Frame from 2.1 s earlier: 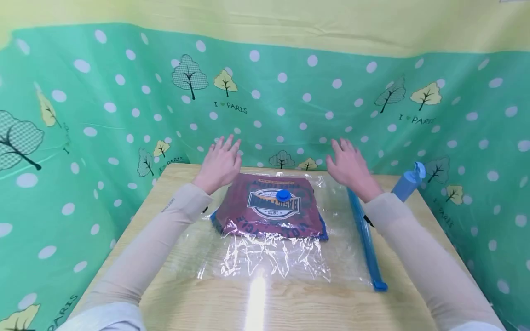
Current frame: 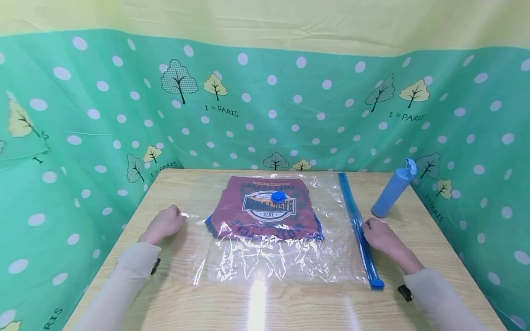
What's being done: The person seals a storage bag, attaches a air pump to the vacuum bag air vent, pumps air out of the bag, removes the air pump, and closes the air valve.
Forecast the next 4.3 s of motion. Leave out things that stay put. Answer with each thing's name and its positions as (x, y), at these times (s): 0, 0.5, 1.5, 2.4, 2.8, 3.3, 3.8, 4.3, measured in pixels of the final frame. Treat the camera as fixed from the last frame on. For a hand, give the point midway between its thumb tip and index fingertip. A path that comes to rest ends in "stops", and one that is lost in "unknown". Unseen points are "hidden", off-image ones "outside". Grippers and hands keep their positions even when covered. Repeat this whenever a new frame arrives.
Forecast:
clear vacuum bag with maroon shirt: (268, 222) (268, 222) (264, 223) (260, 222) (260, 221) (258, 221) stops
small blue zipper slider clip: (377, 284) (377, 285) (373, 285) (368, 283) (368, 283) (366, 282) (361, 283) (362, 281)
left hand: (175, 217) (173, 223) (169, 222) (165, 223) (163, 228) (160, 228) (157, 229) (156, 231)
right hand: (365, 226) (366, 231) (363, 233) (359, 236) (359, 240) (357, 239) stops

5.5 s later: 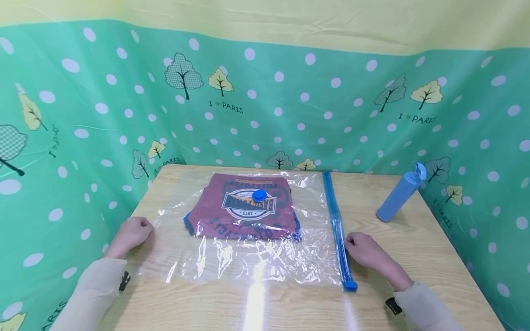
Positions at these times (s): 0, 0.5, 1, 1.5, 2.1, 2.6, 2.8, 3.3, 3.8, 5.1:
clear vacuum bag with maroon shirt: (245, 220) (244, 219) (240, 219) (234, 219) (230, 218) stops
small blue zipper slider clip: (350, 286) (348, 286) (343, 284) (334, 284) (330, 281) stops
left hand: (144, 230) (141, 233) (138, 232) (131, 232) (127, 233) (123, 233) (123, 234) (125, 231) (122, 229) (178, 211)
right hand: (346, 249) (345, 249) (340, 247) (332, 247) (327, 245) (325, 251) (327, 258) (327, 267) (325, 265) (323, 257)

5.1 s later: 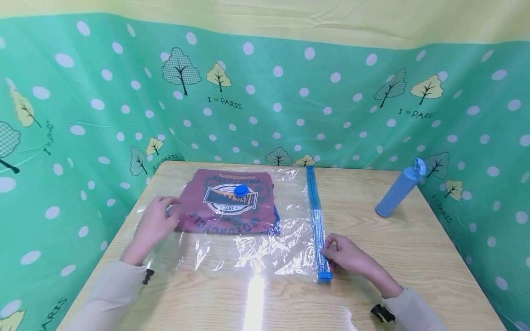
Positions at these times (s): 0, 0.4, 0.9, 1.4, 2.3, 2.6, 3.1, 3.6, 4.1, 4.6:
small blue zipper slider clip: (325, 275) (325, 270) (322, 256) (313, 243) (304, 222) (301, 223) (299, 224) (298, 222) stops
left hand: (175, 207) (213, 212) (276, 240) (295, 244) (295, 227) (293, 227) (292, 225) (291, 223) stops
right hand: (321, 253) (321, 248) (318, 237) (315, 223) (308, 204) (292, 225) (287, 229) (286, 226) stops

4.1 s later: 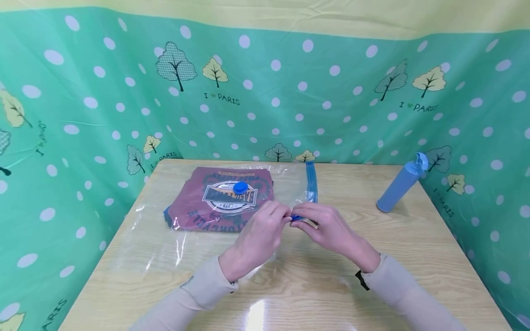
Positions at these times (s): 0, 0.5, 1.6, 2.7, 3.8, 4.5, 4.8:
small blue zipper slider clip: (297, 218) (298, 218) (301, 214) (306, 210) (306, 202) stops
right hand: (287, 223) (289, 222) (294, 218) (300, 214) (301, 205) stops

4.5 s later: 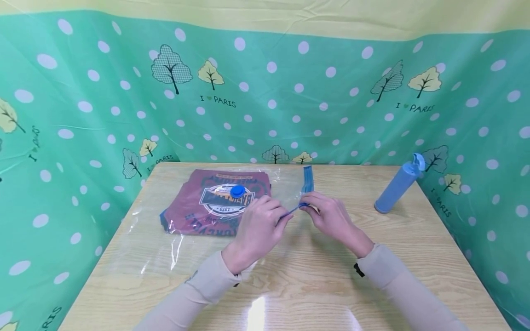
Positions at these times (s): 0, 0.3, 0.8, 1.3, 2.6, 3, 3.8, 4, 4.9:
small blue zipper slider clip: (303, 204) (303, 203) (308, 198) (308, 199) (310, 190) (309, 190) (310, 187) (310, 187) (312, 180)
right hand: (298, 207) (298, 204) (302, 201) (301, 201) (303, 194) (303, 193) (305, 189) (305, 189) (307, 183)

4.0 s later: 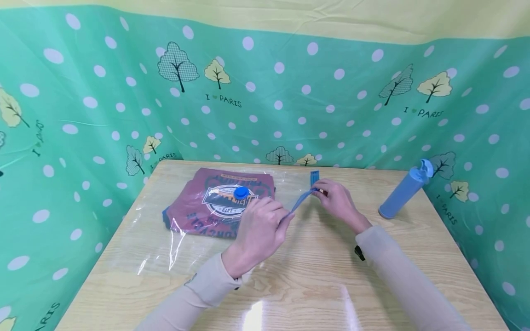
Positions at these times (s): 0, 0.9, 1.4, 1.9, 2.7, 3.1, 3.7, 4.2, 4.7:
small blue zipper slider clip: (315, 189) (317, 183) (316, 182) (318, 180) (319, 177) (319, 175) (320, 173) (317, 170) (314, 172)
left hand: (290, 218) (287, 216) (285, 215) (281, 213) (281, 212) (282, 211) (285, 205) (306, 209) (324, 227)
right hand: (310, 192) (311, 186) (312, 185) (312, 182) (314, 180) (314, 179) (323, 171) (321, 185) (321, 188)

